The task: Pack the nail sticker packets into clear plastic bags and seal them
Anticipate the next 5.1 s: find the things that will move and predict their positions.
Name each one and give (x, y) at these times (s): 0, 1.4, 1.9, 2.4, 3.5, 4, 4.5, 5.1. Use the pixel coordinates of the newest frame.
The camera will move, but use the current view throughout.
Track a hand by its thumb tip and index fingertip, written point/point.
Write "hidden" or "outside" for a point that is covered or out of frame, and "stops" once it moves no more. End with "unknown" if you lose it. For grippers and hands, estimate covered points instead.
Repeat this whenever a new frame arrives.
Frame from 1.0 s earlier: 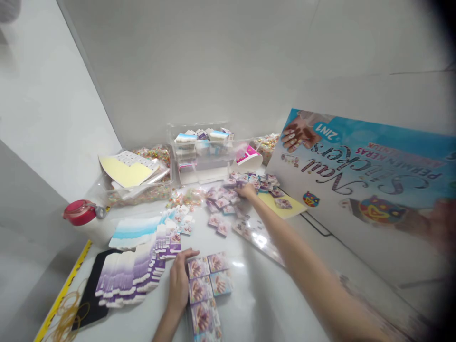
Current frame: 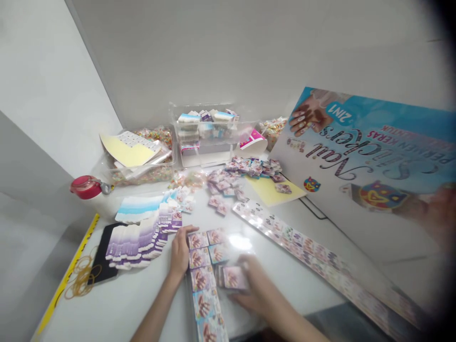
clear plastic bag of packets: (222, 277) (223, 265) (222, 264) (223, 265) (223, 280) (224, 282) (224, 283) (223, 278)
blue nail sticker packet: hidden hidden hidden hidden (239, 214) (238, 298) (232, 294) (226, 295)
blue nail sticker packet: hidden hidden hidden hidden (240, 210) (245, 293) (234, 292) (238, 295)

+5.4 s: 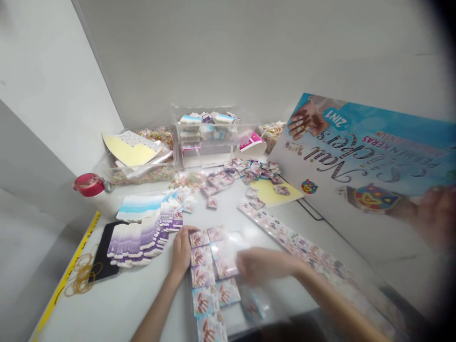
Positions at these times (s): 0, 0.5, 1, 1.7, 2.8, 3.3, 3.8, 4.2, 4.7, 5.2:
clear plastic bag of packets: (224, 276) (225, 278) (225, 278) (223, 273) (223, 273) (222, 271) (217, 257) (214, 247) (211, 252) (210, 253)
purple nail sticker packet: (227, 267) (227, 267) (227, 267) (227, 267) (227, 267) (227, 267) (219, 256) (214, 247) stops
blue nail sticker packet: (254, 309) (259, 309) (234, 291) (228, 294) (228, 294) (228, 294) (218, 278) (210, 265) stops
purple nail sticker packet: hidden hidden hidden hidden hidden hidden (233, 188) (241, 280) (229, 286) (221, 291)
bunch of nail sticker packets: (219, 182) (219, 182) (219, 182) (219, 182) (219, 182) (223, 177) (235, 175) (235, 186) stops
left hand: (186, 229)/(197, 233) (186, 229)/(197, 233) (187, 229)/(198, 233) (186, 228)/(197, 232) (184, 230)/(196, 229) (210, 290)/(207, 266) unknown
right hand: (251, 290)/(247, 278) (272, 306)/(250, 304) (247, 311)/(244, 286) (264, 201)/(252, 198) (205, 202)/(208, 197) (204, 204)/(198, 195) (240, 200)/(230, 186) (252, 290)/(240, 278) (232, 299)/(220, 278) (221, 306)/(213, 277)

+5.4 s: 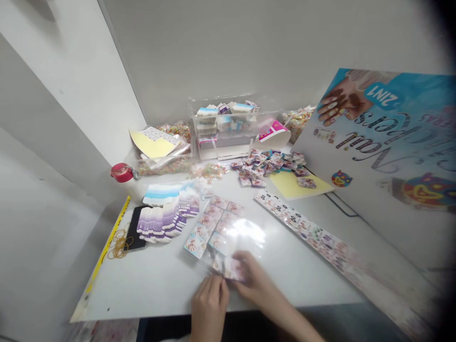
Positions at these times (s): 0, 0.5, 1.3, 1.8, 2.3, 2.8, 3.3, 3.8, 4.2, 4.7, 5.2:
purple nail sticker packet: (224, 229) (224, 229) (224, 229) (224, 229) (224, 229) (224, 229) (224, 229) (224, 229) (224, 231) (221, 228) (228, 238)
purple nail sticker packet: (234, 269) (230, 270) (226, 266) (225, 266) (226, 266) (217, 262) (218, 260) (216, 260) (214, 261) (212, 258) (202, 240)
left hand: (220, 282)/(226, 289) (165, 266)/(165, 255) (118, 243)/(116, 239) (127, 230)/(128, 229) (128, 239)/(124, 231) (204, 267)/(196, 237) (212, 269)/(200, 234) (207, 258)/(197, 231) (202, 240)/(198, 223) (231, 278)/(222, 248) (192, 253)/(211, 234)
right hand: (234, 280)/(231, 257) (236, 278)/(233, 267) (233, 276)/(230, 273) (234, 278)/(228, 269) (231, 278)/(228, 263) (234, 268)/(224, 258) (236, 268)/(229, 269) (240, 261)/(234, 264) (237, 247)/(231, 251) (241, 212)/(233, 204) (255, 252)/(246, 238)

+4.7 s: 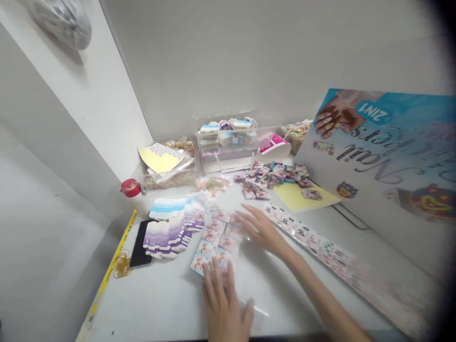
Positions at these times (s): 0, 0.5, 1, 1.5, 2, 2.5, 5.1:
clear plastic bag of packets: (225, 251) (235, 257) (233, 254) (234, 252) (234, 254) (235, 255) (238, 256)
purple nail sticker packet: (228, 243) (235, 254) stops
purple nail sticker packet: (220, 276) (209, 256) stops
left hand: (241, 298)/(230, 265) (199, 270)/(218, 250) (210, 267)/(220, 249) (209, 269)/(208, 244) (201, 281)/(202, 286) (200, 282)/(199, 289) outside
right hand: (247, 226)/(239, 218) (265, 270)/(254, 254) (260, 270)/(244, 256) (258, 268)/(247, 254) (198, 304)/(190, 301) (197, 301)/(190, 301) outside

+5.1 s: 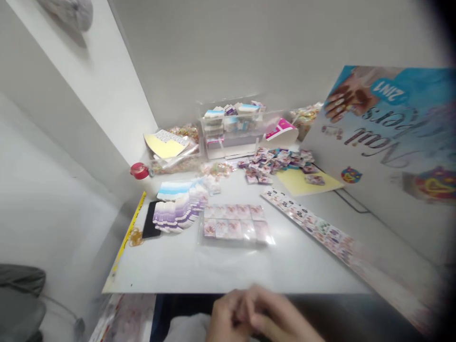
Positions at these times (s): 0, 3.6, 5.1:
left hand: (265, 319)/(260, 309) (88, 298)/(72, 296) (148, 227)/(136, 215)
right hand: (250, 314)/(254, 325) (260, 292)/(259, 302) unknown

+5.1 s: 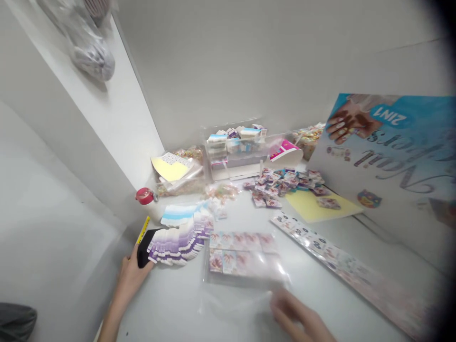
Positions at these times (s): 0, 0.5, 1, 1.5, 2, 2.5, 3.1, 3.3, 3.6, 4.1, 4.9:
left hand: (150, 258)/(139, 243) (149, 260)/(136, 249) (149, 265)/(139, 249) (154, 264)/(141, 247) (210, 277)/(217, 274) (193, 288)/(210, 279) (211, 280)/(208, 278) (207, 275)/(210, 278) (206, 277)/(212, 274) (207, 284)/(210, 279) (207, 275)/(211, 275)

